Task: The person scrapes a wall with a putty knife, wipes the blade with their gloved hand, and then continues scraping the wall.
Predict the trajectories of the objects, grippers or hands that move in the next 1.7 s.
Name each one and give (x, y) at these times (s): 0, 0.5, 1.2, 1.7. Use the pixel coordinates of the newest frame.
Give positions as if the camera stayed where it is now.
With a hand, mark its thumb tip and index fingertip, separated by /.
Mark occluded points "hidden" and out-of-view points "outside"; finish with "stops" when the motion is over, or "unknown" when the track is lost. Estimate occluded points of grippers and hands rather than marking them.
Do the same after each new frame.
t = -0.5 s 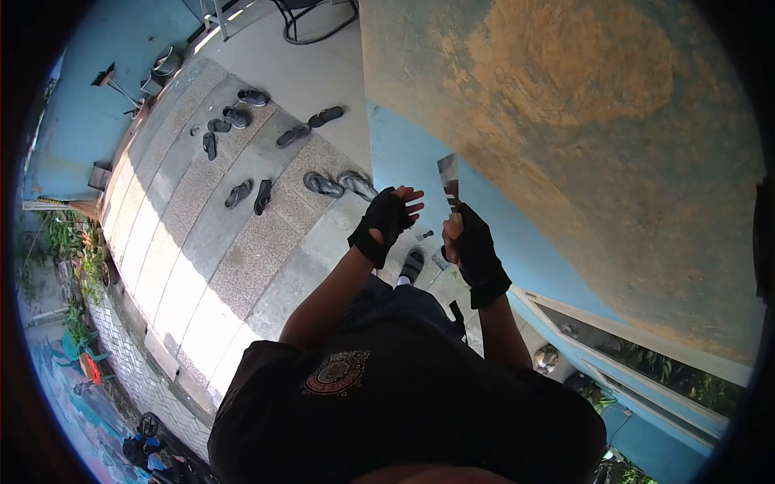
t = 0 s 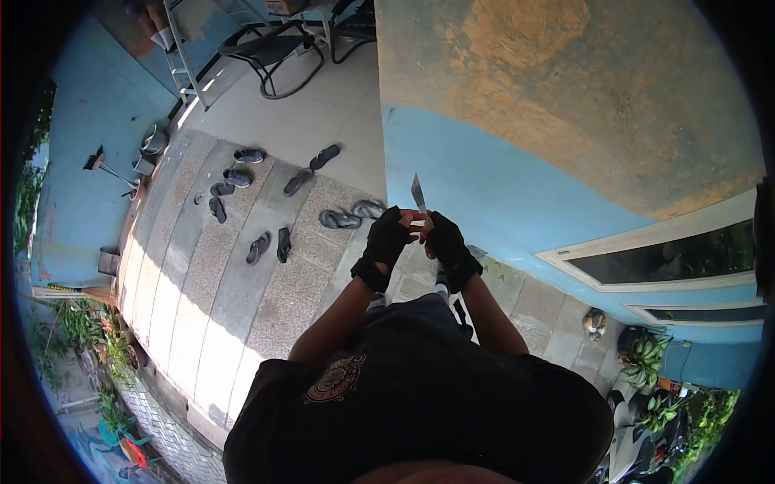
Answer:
metal putty knife: (420, 202) (444, 270) (493, 405) (510, 405)
left hand: (409, 213)/(416, 214) (426, 293)/(435, 290) (473, 438)/(489, 433) (485, 445)/(507, 430)
right hand: (424, 225)/(419, 215) (436, 295)/(435, 286) (488, 414)/(484, 413) (495, 420)/(497, 414)

